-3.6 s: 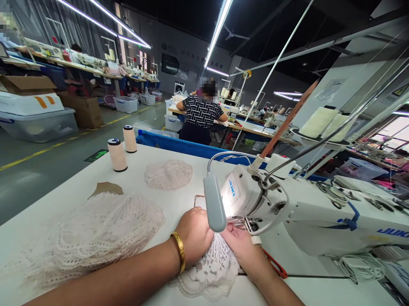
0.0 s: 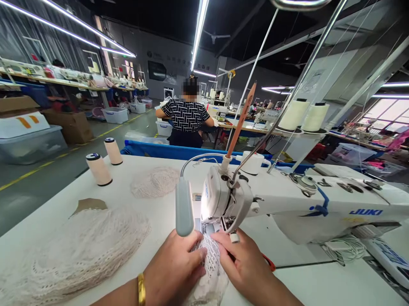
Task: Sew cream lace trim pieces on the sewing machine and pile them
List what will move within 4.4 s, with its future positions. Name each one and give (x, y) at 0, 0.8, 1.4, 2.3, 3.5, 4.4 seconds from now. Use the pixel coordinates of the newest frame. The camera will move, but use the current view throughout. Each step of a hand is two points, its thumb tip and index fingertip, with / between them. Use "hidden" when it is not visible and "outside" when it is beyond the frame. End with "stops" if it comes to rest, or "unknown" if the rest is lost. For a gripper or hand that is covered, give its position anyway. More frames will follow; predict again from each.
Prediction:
cream lace piece: (210, 268) (209, 269) (208, 269) (203, 238) (205, 244) (207, 237)
left hand: (197, 260)/(200, 263) (196, 259)/(203, 256) (199, 257)/(206, 252) (195, 248)/(197, 251) (202, 262)/(203, 277) (197, 249)/(203, 257)
right hand: (225, 244)/(213, 247) (221, 246)/(203, 238) (223, 243)/(206, 238) (216, 234)/(214, 244) (209, 262)/(216, 274) (212, 251)/(213, 253)

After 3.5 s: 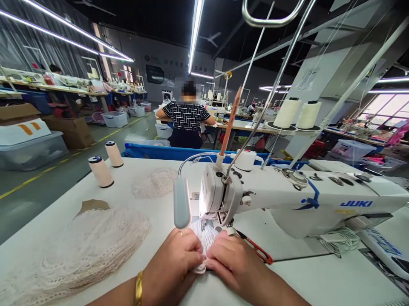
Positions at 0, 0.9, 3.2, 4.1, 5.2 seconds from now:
cream lace piece: (204, 240) (206, 234) (204, 231) (205, 235) (204, 244)
left hand: (201, 256)/(203, 271) (197, 245)/(202, 252) unknown
right hand: (208, 256)/(214, 268) (211, 246)/(212, 248) (233, 281)/(240, 299) (217, 256)/(220, 264) (239, 235)/(237, 229)

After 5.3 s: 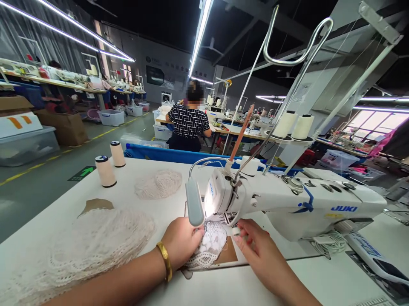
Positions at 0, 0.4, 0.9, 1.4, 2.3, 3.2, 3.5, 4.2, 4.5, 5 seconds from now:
cream lace piece: (208, 246) (205, 250) (205, 251) (205, 250) (206, 251) (206, 251) (205, 251) (209, 249) (214, 243) (212, 270)
right hand: (236, 232)/(232, 225) (208, 223)/(210, 227) (205, 224)/(209, 227) (206, 225)/(208, 227) (206, 226)/(208, 227) (205, 226)/(209, 231) (205, 224)/(210, 232) (205, 221)/(207, 229) (219, 230)/(220, 227) (240, 238)/(235, 245)

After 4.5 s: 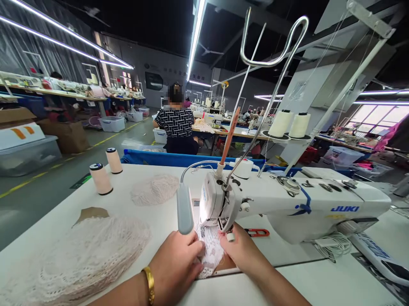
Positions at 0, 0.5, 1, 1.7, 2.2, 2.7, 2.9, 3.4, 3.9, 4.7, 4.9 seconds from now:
cream lace piece: (210, 250) (208, 279) (206, 281) (207, 273) (206, 273) (204, 262) (208, 245) (203, 242) (205, 248) (206, 241) (206, 242)
left hand: (195, 264)/(199, 261) (190, 296)/(191, 295) (194, 264)/(198, 265) (195, 260)/(201, 257) unknown
right hand: (216, 235)/(217, 232) (238, 243)/(233, 250) (214, 256)/(207, 264) (219, 246)/(206, 247) (219, 246)/(204, 244) (211, 287)/(206, 267) (214, 260)/(213, 268) (216, 235)/(215, 245) (211, 268)/(215, 275) (212, 259)/(215, 268) (211, 265)/(205, 262)

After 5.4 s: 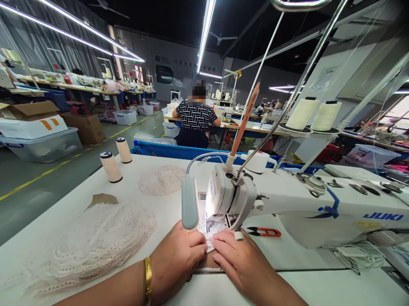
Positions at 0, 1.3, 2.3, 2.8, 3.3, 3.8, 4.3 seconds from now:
cream lace piece: (210, 232) (203, 262) (213, 251) (210, 241) (209, 231) (206, 221) (200, 210)
left hand: (204, 248)/(209, 256) (195, 241)/(193, 253) (203, 249)/(210, 249) (201, 265)/(210, 278) (200, 251)/(205, 262) (202, 233)/(205, 240) (195, 239)/(194, 241)
right hand: (219, 252)/(210, 250) (225, 259)/(211, 262) (229, 246)/(217, 245) (227, 267)/(213, 271) (226, 254)/(212, 252) (228, 242)/(209, 231) (259, 234)/(254, 233)

